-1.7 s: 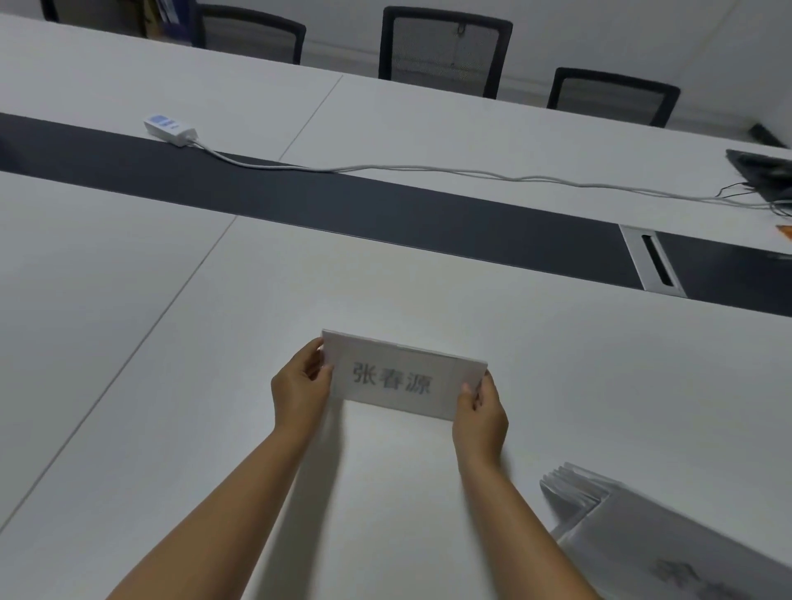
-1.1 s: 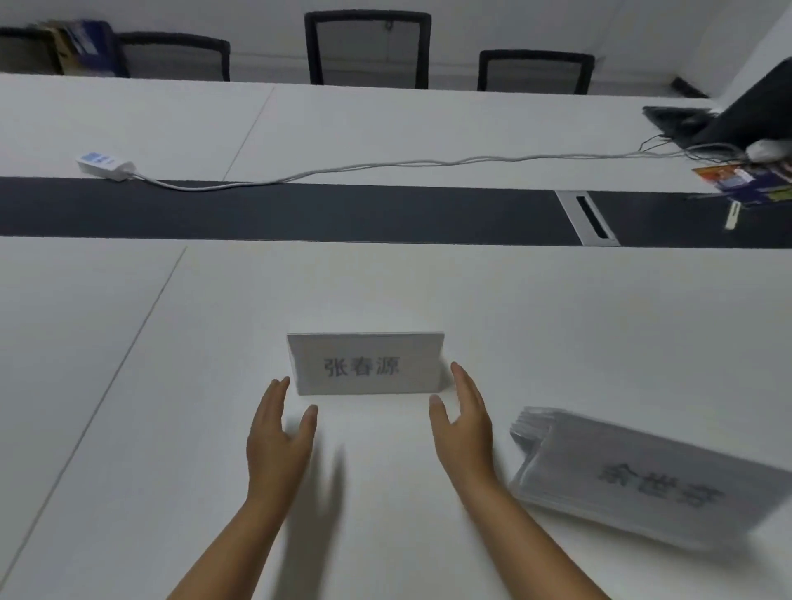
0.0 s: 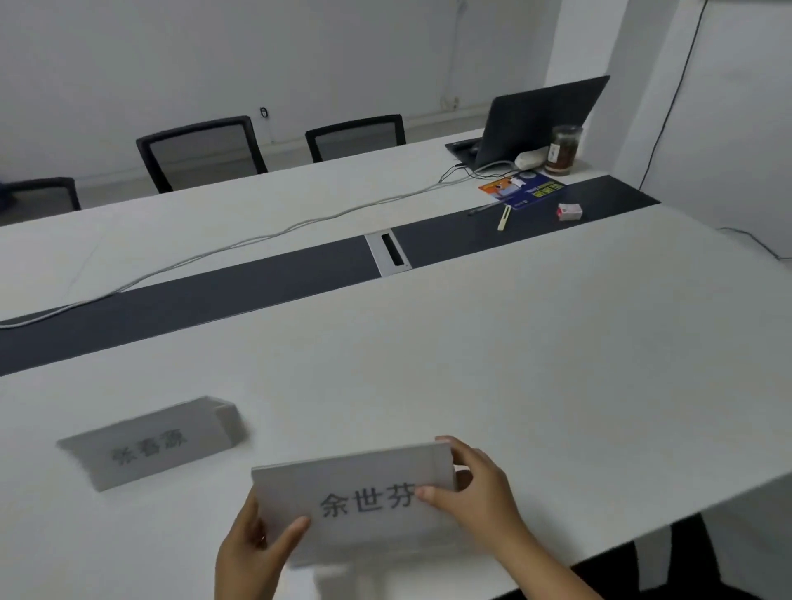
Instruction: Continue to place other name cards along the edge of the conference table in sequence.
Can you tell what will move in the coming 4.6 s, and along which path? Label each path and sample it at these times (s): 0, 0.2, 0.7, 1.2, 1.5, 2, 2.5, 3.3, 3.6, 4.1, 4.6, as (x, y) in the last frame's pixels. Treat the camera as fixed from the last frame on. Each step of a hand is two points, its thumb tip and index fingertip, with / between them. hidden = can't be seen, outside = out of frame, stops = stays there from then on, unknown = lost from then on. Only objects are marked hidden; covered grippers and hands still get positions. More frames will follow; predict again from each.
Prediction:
stack of white name cards: (356, 504) (423, 518) outside outside outside outside (670, 391) (696, 319) (676, 319) stops
white name card 余世芬: hidden hidden hidden hidden hidden hidden hidden hidden (720, 276) (552, 305) (544, 320)
left hand: (310, 529)/(290, 476) (375, 545)/(357, 491) outside/(781, 582) outside outside outside (730, 401)/(679, 391) (690, 300)/(653, 288) (680, 278)/(639, 272) (524, 315)/(491, 307) (502, 323)/(484, 314)
right hand: (415, 495)/(432, 445) (504, 536)/(530, 482) outside outside outside outside (749, 347)/(748, 310) (751, 279)/(751, 266) (760, 258)/(748, 250) (578, 288)/(572, 260) (577, 307)/(574, 291)

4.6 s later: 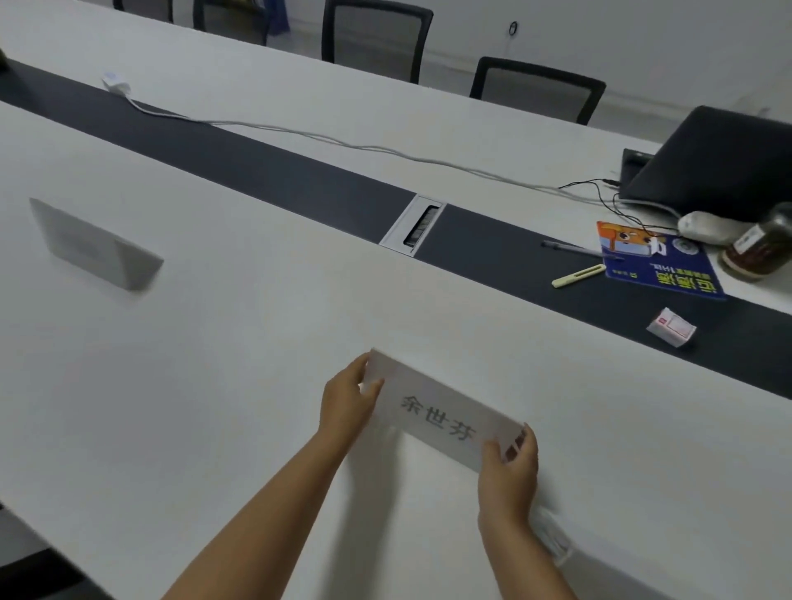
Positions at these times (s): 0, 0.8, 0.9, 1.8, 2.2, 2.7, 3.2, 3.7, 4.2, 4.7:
stack of white name cards: (600, 567) (600, 567) (600, 567) (600, 567) (600, 567) (600, 567) (600, 567) (611, 578) outside outside
white name card 余世芬: (441, 414) (446, 402) (447, 402) (450, 399) (451, 397) (442, 391) (442, 391) (442, 391) (442, 391) hidden
left hand: (380, 376)/(379, 352) (381, 368)/(386, 349) (380, 367)/(387, 348) (386, 368)/(390, 358) (389, 365)/(391, 352) (388, 407)/(369, 374) (500, 590)/(471, 527) (587, 568)/(589, 511) outside outside
right hand: (491, 437)/(520, 418) (504, 411)/(521, 400) (504, 411)/(521, 401) (513, 412)/(523, 401) (509, 411)/(522, 404) (491, 425)/(540, 402) outside outside outside unknown

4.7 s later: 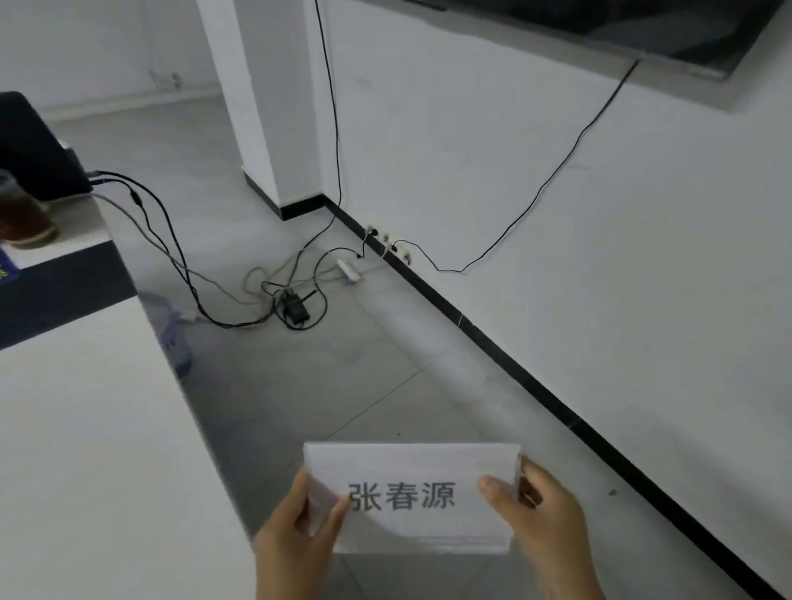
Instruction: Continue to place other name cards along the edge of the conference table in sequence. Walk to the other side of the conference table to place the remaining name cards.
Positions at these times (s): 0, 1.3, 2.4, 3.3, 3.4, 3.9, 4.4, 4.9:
stack of white name cards: (411, 497) (327, 145) (159, 71) outside outside outside outside outside
left hand: (351, 507)/(319, 461) (304, 143)/(284, 137) (142, 68)/(122, 65) outside outside outside outside outside
right hand: (471, 479)/(480, 460) (351, 128)/(353, 123) (172, 56)/(171, 54) outside outside outside outside outside

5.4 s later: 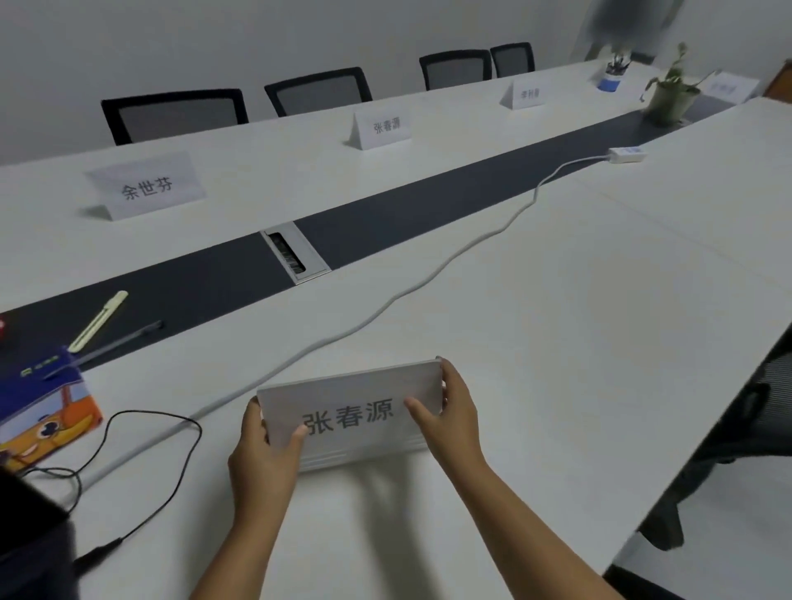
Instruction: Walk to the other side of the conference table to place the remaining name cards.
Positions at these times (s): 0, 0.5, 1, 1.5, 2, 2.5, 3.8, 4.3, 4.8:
stack of white name cards: (353, 416) (327, 398) (328, 409) (328, 409) (328, 409) (328, 409) (328, 409) (303, 380) (308, 362)
white name card 张春源: hidden hidden (383, 482) (390, 498) (391, 484) (377, 458) (356, 447) stops
left hand: (305, 427)/(275, 399) (266, 396)/(241, 367) (295, 501)/(274, 463) (324, 515)/(307, 482) (330, 526)/(319, 493) (321, 499)/(307, 469) (296, 478)/(282, 451) (266, 406)/(249, 389) (271, 407)/(243, 383)
right hand: (401, 397)/(429, 355) (384, 369)/(409, 330) (454, 451)/(482, 401) (443, 464)/(475, 418) (445, 438)/(462, 396) (425, 408)/(444, 366) (409, 402)/(424, 368) (371, 344)/(392, 312) (364, 332)/(373, 305)

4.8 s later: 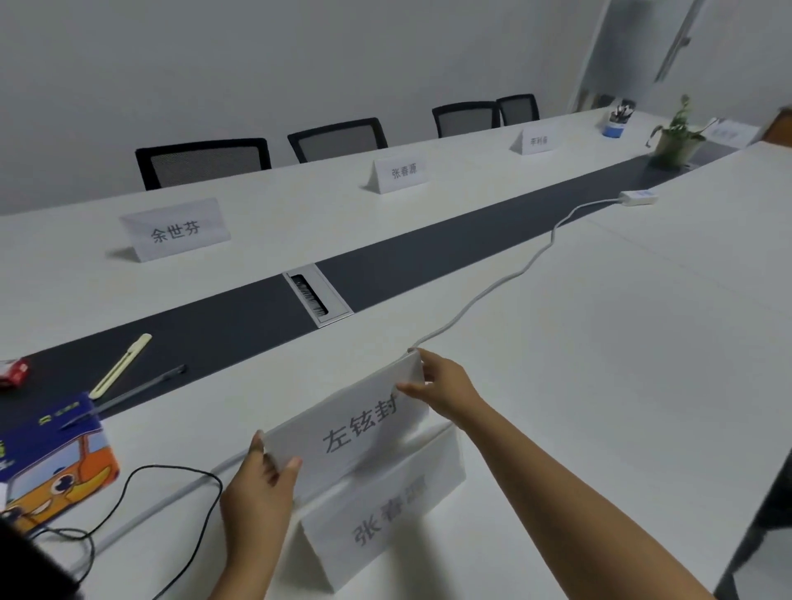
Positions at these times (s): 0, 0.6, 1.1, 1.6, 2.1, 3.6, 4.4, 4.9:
stack of white name cards: (350, 423) (377, 437) (611, 418) (682, 476) (683, 481) (683, 481) (650, 461) (615, 384)
left hand: (300, 464)/(270, 437) (310, 460)/(281, 421) (488, 392)/(466, 343) (583, 458)/(554, 407) (345, 527)/(299, 497) (573, 506)/(522, 437) (630, 465)/(583, 418) (633, 386)/(614, 390)
right hand: (396, 383)/(404, 354) (427, 380)/(437, 345) (658, 395)/(678, 358) (725, 472)/(734, 439) (473, 455)/(476, 423) (694, 459)/(726, 425) (733, 437)/(727, 399) (689, 345)/(680, 323)

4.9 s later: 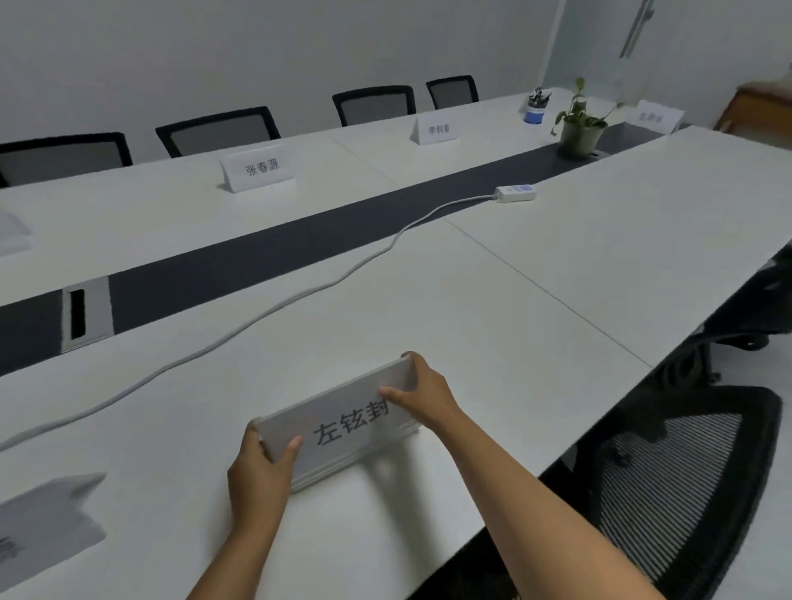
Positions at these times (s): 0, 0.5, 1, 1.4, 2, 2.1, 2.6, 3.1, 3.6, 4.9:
stack of white name cards: (340, 423) (321, 421) (321, 421) (321, 421) (321, 421) (321, 421) (321, 421) (321, 421) (321, 421) (304, 429)
white name card 左铉封: hidden (287, 384) (447, 295) (437, 318) stops
left hand: (298, 438)/(272, 444) (240, 402)/(204, 403) (399, 298)/(380, 286) (414, 322)/(379, 309) (380, 315)/(391, 325) (378, 316)/(390, 318) (380, 312)/(386, 320) (385, 315)/(389, 315) (381, 318)/(380, 319) (262, 426)/(231, 428)
right hand: (379, 388)/(400, 357) (324, 350)/(339, 320) (480, 278)/(496, 255) (464, 296)/(475, 281) (458, 293)/(466, 275) (457, 291)/(469, 271) (464, 300)/(467, 294) (472, 301)/(472, 296) (468, 295)/(466, 294) (345, 368)/(353, 342)

